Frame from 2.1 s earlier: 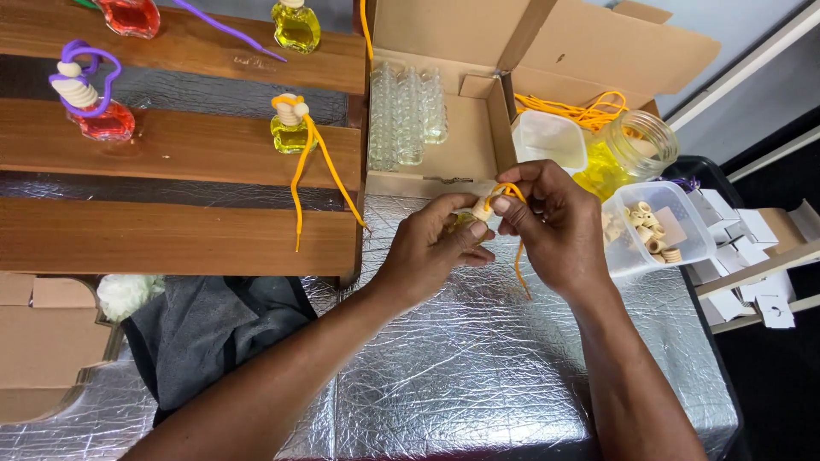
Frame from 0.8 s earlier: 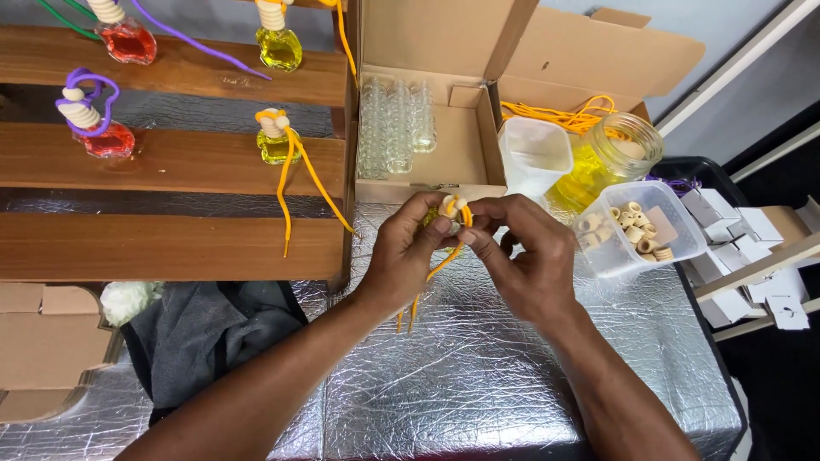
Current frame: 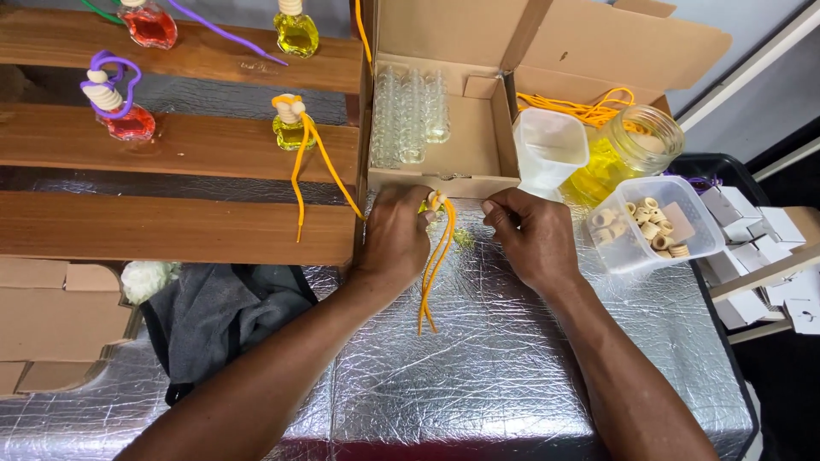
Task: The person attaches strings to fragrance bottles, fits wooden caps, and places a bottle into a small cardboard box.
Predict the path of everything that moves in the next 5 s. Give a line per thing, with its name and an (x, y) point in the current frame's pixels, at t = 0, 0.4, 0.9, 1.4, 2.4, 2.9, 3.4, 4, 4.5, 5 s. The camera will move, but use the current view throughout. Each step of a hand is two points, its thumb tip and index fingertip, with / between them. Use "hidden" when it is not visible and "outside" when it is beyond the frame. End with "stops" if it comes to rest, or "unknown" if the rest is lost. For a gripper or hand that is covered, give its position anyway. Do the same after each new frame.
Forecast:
small white and brown folding cardboard box: (54, 324) (54, 324) (54, 324) (54, 324) (52, 327) (117, 371) hidden (545, 249) (478, 284) (472, 288)
left hand: (426, 214)/(434, 196) (424, 215)/(430, 192) (446, 197)/(436, 187) (115, 319)/(72, 293) (103, 290)/(80, 298) unknown
right hand: (492, 200)/(487, 209) (490, 208)/(481, 208) (488, 208)/(483, 210) (514, 187)/(514, 170) (510, 193)/(511, 182) (522, 182)/(519, 178) (504, 218)/(479, 241) (514, 199)/(505, 175) (492, 222)/(477, 204) (478, 239)/(450, 215)

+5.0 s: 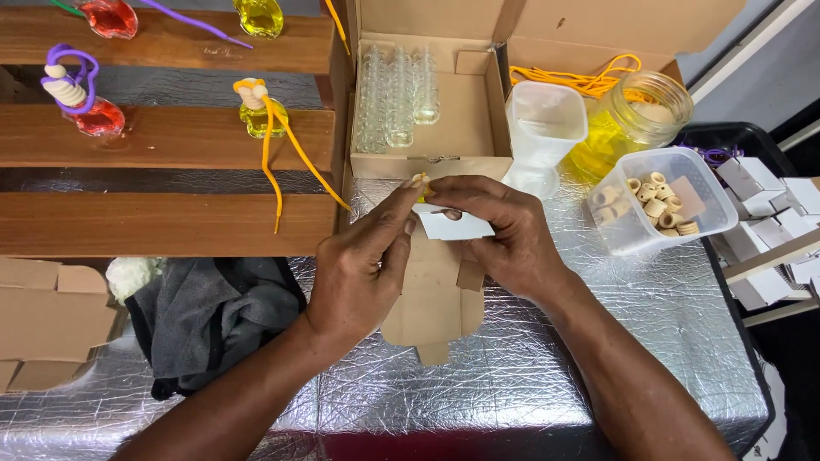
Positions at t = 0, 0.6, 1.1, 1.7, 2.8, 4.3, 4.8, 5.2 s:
small white and brown folding cardboard box: (436, 275) (449, 276) (445, 272) (454, 254) (457, 269) (451, 273) (449, 274) (449, 279)
left hand: (405, 222)/(425, 182) (414, 229)/(418, 208) (423, 229)/(404, 180) (403, 209)/(403, 182) (407, 206)/(412, 195) (421, 218)/(417, 206) (421, 217)/(417, 203) (421, 218)/(423, 203)
right hand: (461, 223)/(428, 198) (458, 187)/(452, 195) (453, 210)/(440, 184) (476, 189)/(472, 161) (473, 203)/(484, 180) (479, 208)/(480, 202) (484, 196)/(486, 186) (466, 199)/(480, 201)

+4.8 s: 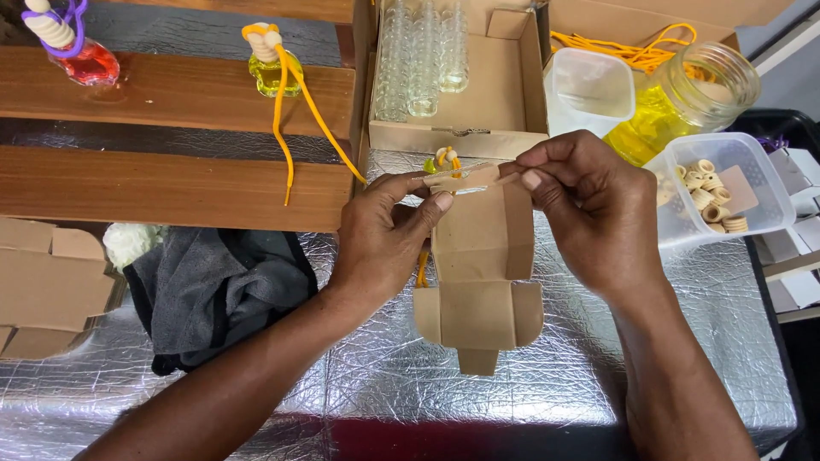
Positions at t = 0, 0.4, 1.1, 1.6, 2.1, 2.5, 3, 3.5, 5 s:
small white and brown folding cardboard box: (479, 262) (479, 267) (484, 266) (483, 276) (507, 263) (506, 251) (476, 224) (472, 226) (452, 140)
left hand: (448, 197)/(443, 181) (448, 197)/(449, 180) (447, 201)/(445, 176) (460, 217)/(452, 190) (478, 259)/(477, 190) (476, 257)/(470, 174) (454, 225)/(457, 155) (462, 216)/(455, 165) (409, 174)/(400, 121)
right hand: (522, 177)/(526, 166) (500, 179)/(515, 182) (499, 193)/(490, 167) (494, 190)/(481, 169) (507, 207)/(499, 114) (498, 206)/(492, 177) (460, 263)/(468, 156) (447, 262)/(461, 166) (456, 230)/(490, 146)

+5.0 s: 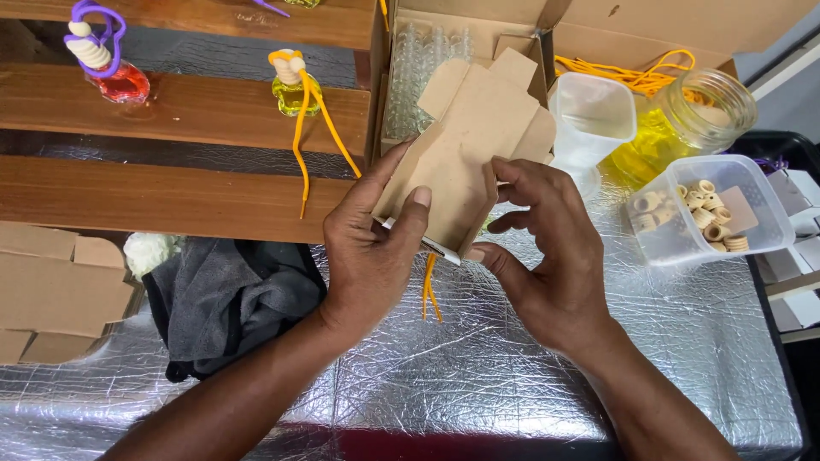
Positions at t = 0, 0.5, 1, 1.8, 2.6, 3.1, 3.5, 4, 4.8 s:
yellow fragrance bottle with wooden cap and orange cord: hidden hidden hidden hidden (569, 166) (454, 229) (459, 239) (452, 229) (455, 231)
small white and brown folding cardboard box: (464, 160) (463, 185) (455, 177) (441, 159) (468, 178) (478, 182) (484, 185) (465, 184) (475, 183)
left hand: (423, 192)/(415, 141) (432, 197)/(427, 184) (429, 195)/(426, 189) (409, 181)/(404, 172) (443, 197)/(444, 189) (436, 199)/(451, 197) (447, 209)/(457, 199) (443, 202)/(444, 194) (441, 204)/(450, 195)
right hand: (467, 246)/(500, 166) (472, 255)/(470, 207) (471, 247)/(463, 201) (461, 200)/(468, 169) (578, 175)/(602, 118) (468, 241)/(461, 204) (472, 232)/(464, 215) (521, 245)/(523, 223) (456, 223)/(450, 220)

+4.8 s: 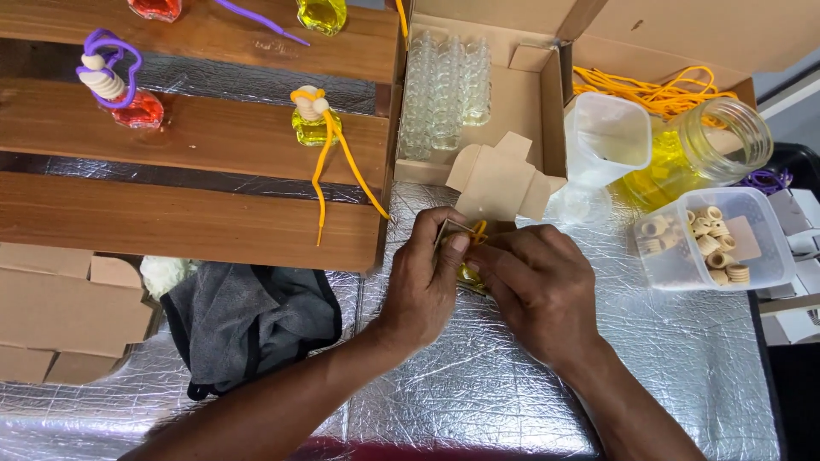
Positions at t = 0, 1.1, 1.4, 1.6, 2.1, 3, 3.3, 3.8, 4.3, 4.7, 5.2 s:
small white and brown folding cardboard box: (491, 215) (480, 211) (478, 212) (481, 214) (480, 216) (477, 214) (478, 213) (479, 213) (470, 207) (469, 208) (475, 212)
left hand: (456, 236)/(465, 224) (462, 233)/(455, 216) (462, 233)/(455, 216) (465, 234)/(457, 217) (466, 234)/(458, 217) (463, 234)/(454, 214) stops
right hand: (471, 256)/(465, 253) (510, 291)/(528, 255) (510, 293)/(498, 282) (507, 287)/(489, 270) (494, 275)/(487, 267) (496, 276)/(467, 270) (491, 273)/(478, 276) (502, 279)/(478, 278) (497, 251)/(505, 224) (492, 296)/(477, 267) (496, 283)/(474, 279)

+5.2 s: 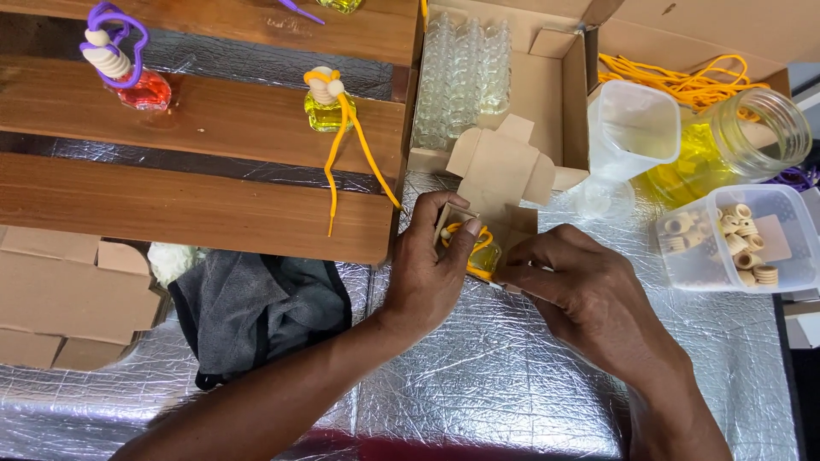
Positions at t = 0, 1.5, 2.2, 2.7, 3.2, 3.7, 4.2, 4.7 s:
small white and brown folding cardboard box: (492, 205) (486, 203) (484, 205) (489, 208) (487, 222) (485, 238) (487, 249) (487, 253)
left hand: (475, 222)/(465, 207) (469, 217)/(463, 204) (478, 227)/(466, 203) (480, 230)/(466, 211) (481, 232)/(464, 208) (480, 238)/(450, 193) (481, 263)/(469, 199) (477, 263)/(472, 209)
right hand: (513, 280)/(490, 276) (507, 280)/(516, 209) (497, 275)/(496, 208) (496, 282)/(573, 150) (498, 286)/(583, 151) (497, 293)/(506, 218) (503, 284)/(485, 226) (503, 296)/(493, 228)

